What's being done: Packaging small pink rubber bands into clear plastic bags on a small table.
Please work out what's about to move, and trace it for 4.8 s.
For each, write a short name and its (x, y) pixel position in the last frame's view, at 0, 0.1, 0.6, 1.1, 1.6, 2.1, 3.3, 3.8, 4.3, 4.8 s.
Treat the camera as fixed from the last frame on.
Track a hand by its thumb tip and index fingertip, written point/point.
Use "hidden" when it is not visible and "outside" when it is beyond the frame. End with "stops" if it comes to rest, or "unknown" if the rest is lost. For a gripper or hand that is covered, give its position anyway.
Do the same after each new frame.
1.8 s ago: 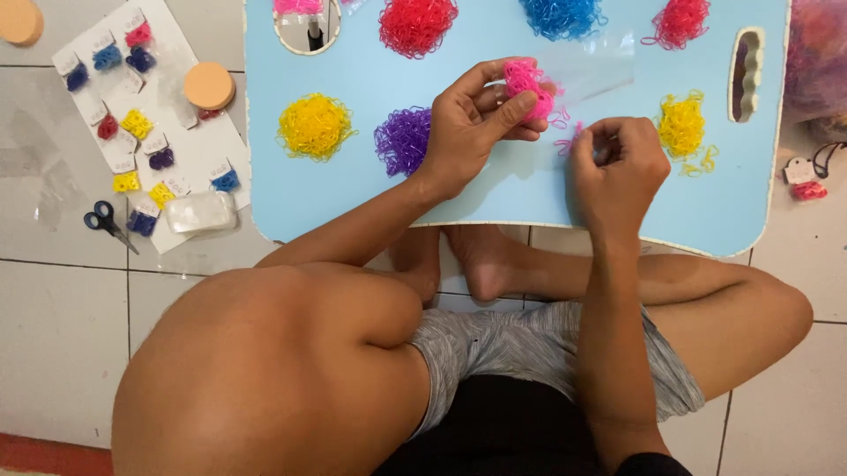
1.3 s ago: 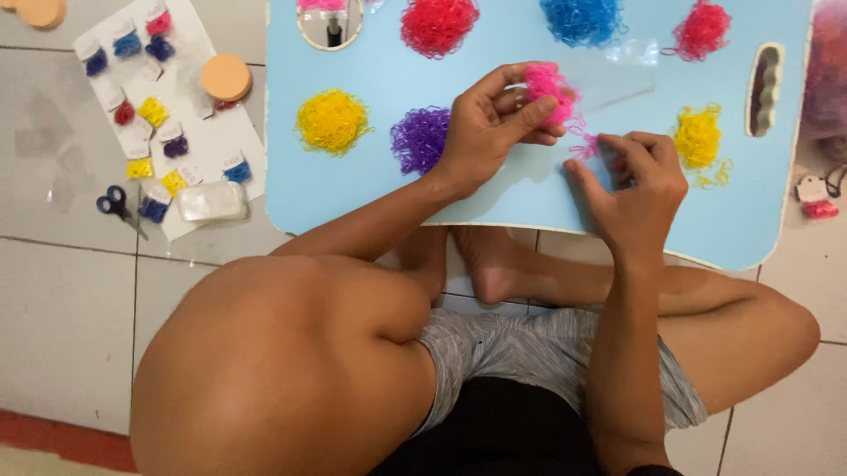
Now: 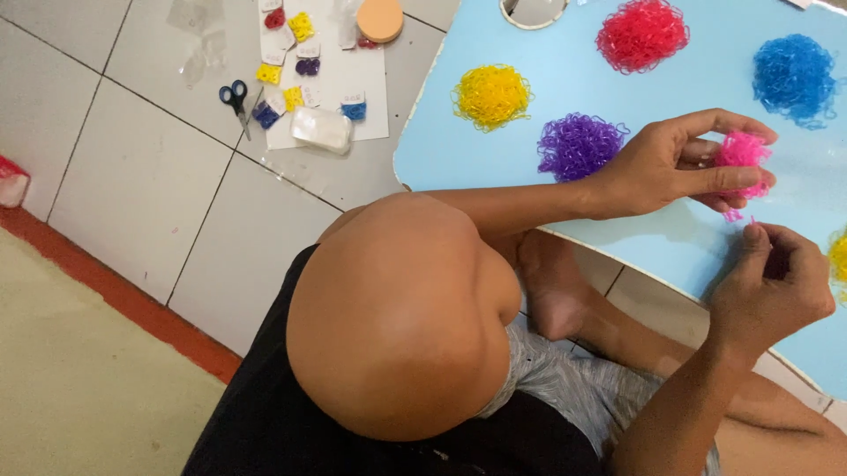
clear plastic bag of pink rubber bands: (765, 168) (769, 170) (798, 202) (772, 209) (772, 226) (764, 219) (762, 236) (765, 156) (764, 153) (762, 168)
pinch of pink rubber bands: (750, 221) (752, 222) outside (830, 217) hidden hidden hidden hidden hidden hidden
left hand: (750, 183)/(771, 141) (749, 187)/(774, 141) (762, 213)/(786, 171) (749, 229)/(782, 190) (743, 241)/(779, 209) (746, 241)/(777, 216) (749, 251)/(784, 235) (752, 144)/(772, 138) (749, 132)/(766, 123) (743, 122)/(776, 141)
right hand: (758, 228)/(760, 231) (761, 229)/(763, 231) outside outside outside/(804, 239) (840, 247)/(780, 214) (795, 279)/(783, 235) (738, 281)/(777, 252) (738, 188)/(769, 167) (787, 206)/(783, 214)

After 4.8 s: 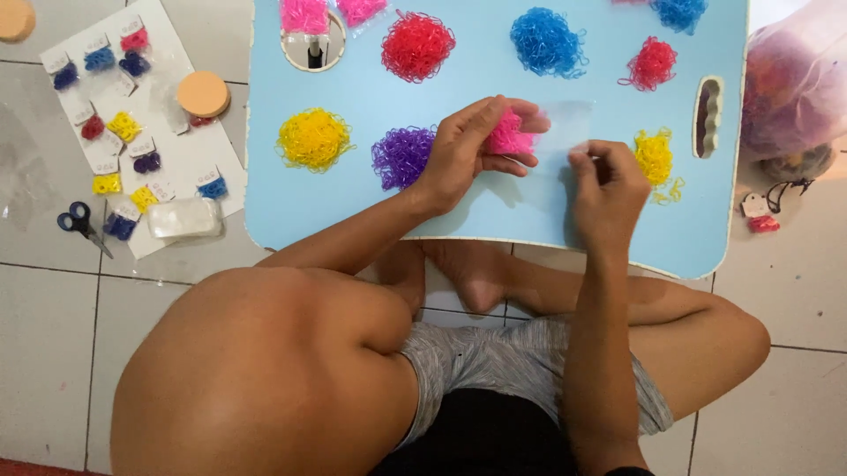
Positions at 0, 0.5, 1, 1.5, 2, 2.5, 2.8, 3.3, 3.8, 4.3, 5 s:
clear plastic bag of pink rubber bands: (532, 130) (548, 159) (560, 169) (555, 182) (551, 188) (546, 194) (546, 192) (544, 192) (551, 199) stops
left hand: (498, 100)/(534, 105) (524, 134)/(555, 140) (539, 165)/(564, 161) (540, 166)/(568, 169) (543, 171)/(567, 184) (544, 179)/(560, 199) (539, 171)/(556, 189) (542, 169)/(565, 190) (542, 166)/(563, 187) (545, 175)/(556, 205) (540, 170)/(557, 192)
right hand: (576, 147)/(577, 154) (593, 152)/(597, 161) (650, 160)/(609, 165) (593, 178)/(570, 162) (597, 204)/(564, 176) (573, 244)/(529, 201) (585, 251)/(544, 207) (559, 250)/(526, 204) (592, 258)/(547, 214) (561, 256)/(537, 215) (571, 255)/(546, 212)

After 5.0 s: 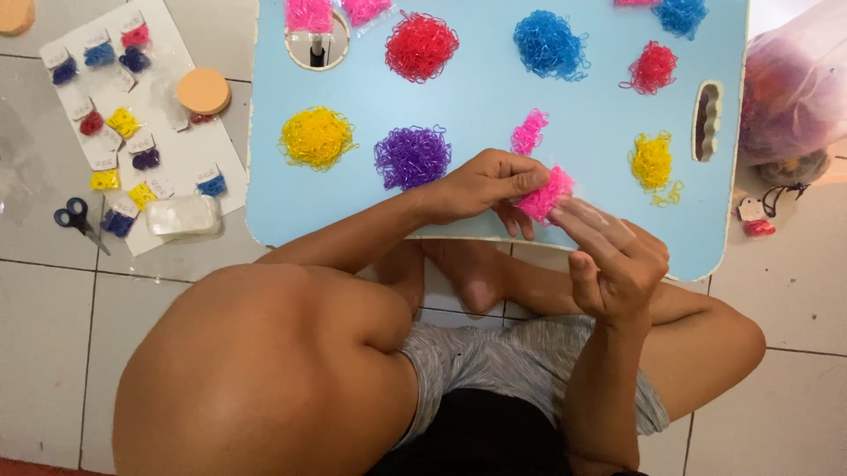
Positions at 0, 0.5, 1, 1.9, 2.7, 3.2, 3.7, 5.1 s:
clear plastic bag of pink rubber bands: (559, 205) (556, 194) (565, 211) (566, 202) (562, 156) (566, 163) (566, 166) (565, 139)
left hand: (545, 171)/(561, 194) (545, 161)/(562, 182) (547, 183)/(560, 200) (551, 186)/(545, 201) (536, 138)/(550, 153) (541, 148)/(541, 168) (545, 149)/(545, 170) (535, 136)/(551, 126)
right hand: (575, 256)/(550, 214) (574, 250)/(559, 205) (572, 247)/(555, 210) (589, 252)/(563, 217) (544, 207)/(587, 171) (529, 143)/(554, 130) (539, 153)/(558, 135) (581, 146)/(582, 148)

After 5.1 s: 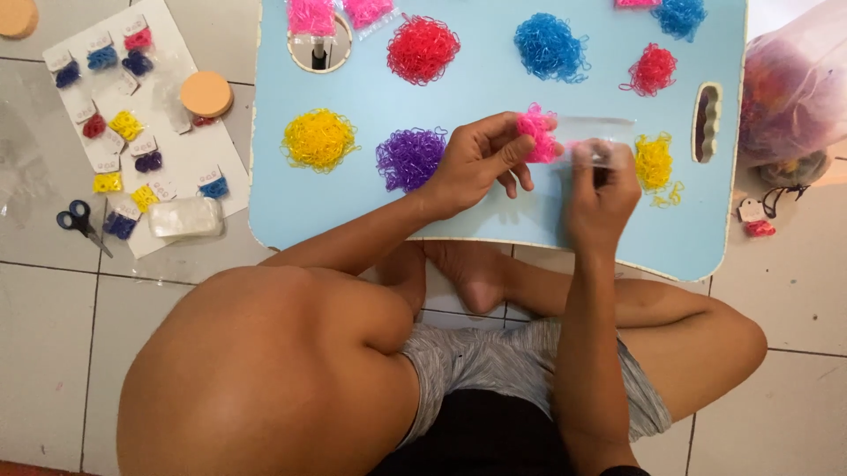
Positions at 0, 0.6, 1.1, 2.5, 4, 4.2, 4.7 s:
clear plastic bag of pink rubber bands: (562, 139) (565, 155) (563, 164) (565, 187) (566, 192) stops
pinch of pink rubber bands: (577, 147) (633, 178) (608, 170) hidden hidden hidden hidden
left hand: (534, 136)/(549, 127) (536, 158)/(550, 144) (538, 161)/(547, 160) (548, 179)/(560, 180) (551, 185)/(561, 187) (551, 188)/(563, 189) (551, 193)/(561, 194)
right hand: (579, 146)/(580, 148) (642, 171)/(640, 177) (613, 169)/(613, 173) (623, 211)/(582, 177) (585, 216)/(580, 181) (567, 221)/(561, 179) (552, 226)/(555, 185)

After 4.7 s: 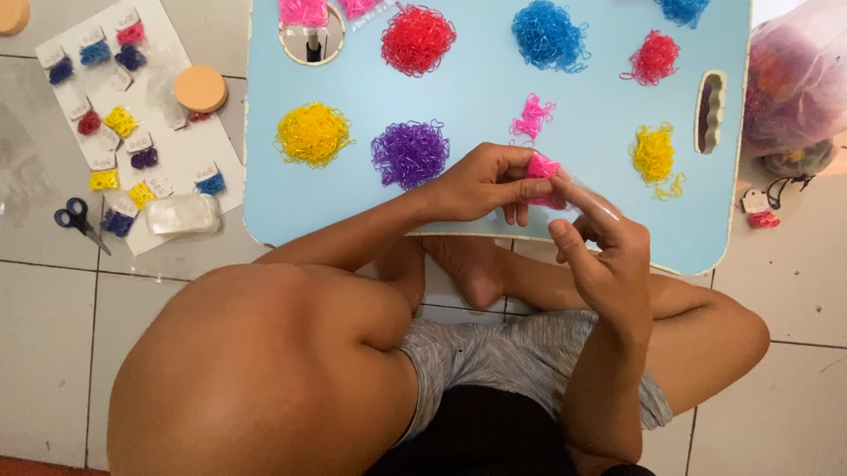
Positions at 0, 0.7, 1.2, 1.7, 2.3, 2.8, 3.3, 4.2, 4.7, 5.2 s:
clear plastic bag of pink rubber bands: (562, 189) (569, 180) (568, 168) (563, 141) (571, 178) (567, 169) (568, 168) (565, 158) (568, 163) (572, 175)
single pink rubber band: (592, 212) (592, 212) (592, 212) (601, 199) (612, 183) hidden hidden (598, 225) (623, 199) hidden
left hand: (551, 185)/(562, 186) (548, 183)/(568, 171) (548, 170)/(567, 159) (543, 141)/(552, 141) (550, 179)/(569, 169) (547, 171)/(549, 174) (546, 171)/(554, 170) (541, 162)/(559, 148) (545, 167)/(551, 169) (545, 176)/(540, 183)
right hand: (553, 219)/(555, 178) (619, 199)/(605, 190) (660, 202)/(624, 190) (595, 201)/(601, 203) (635, 185)/(634, 170) (628, 185)/(627, 176) (641, 188)/(646, 181) (656, 217)/(631, 198) (629, 203)/(629, 205) (675, 221)/(626, 190)

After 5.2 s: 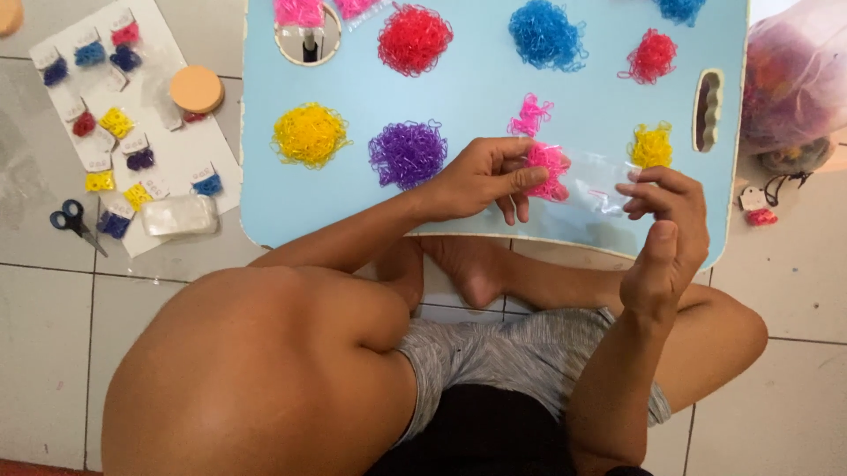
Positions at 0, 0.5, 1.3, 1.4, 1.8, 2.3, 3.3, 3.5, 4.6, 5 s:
clear plastic bag of pink rubber bands: (569, 176) (565, 190) (544, 113) (543, 110) (517, 75) (524, 71) (600, 94) (622, 100) (668, 23) (653, 19)
single pink rubber band: hidden hidden (579, 197) (579, 197) (567, 168) hidden hidden hidden hidden hidden
left hand: (542, 177)/(537, 183) (550, 186)/(559, 190) (519, 123)/(541, 110) (518, 120)/(537, 107) (502, 93)/(516, 78) (501, 89)/(519, 68) (563, 57)/(550, 69) (607, 111)/(605, 89) (653, 34)/(646, 36) (638, 32)/(641, 18)
right hand: (672, 221)/(622, 190) (591, 220)/(562, 200) (632, 204)/(625, 187) (599, 218)/(608, 197) (577, 169)/(579, 171) (544, 119)/(551, 101) (580, 127)/(577, 128) (628, 125)/(623, 136) (738, 66)/(737, 73) unknown

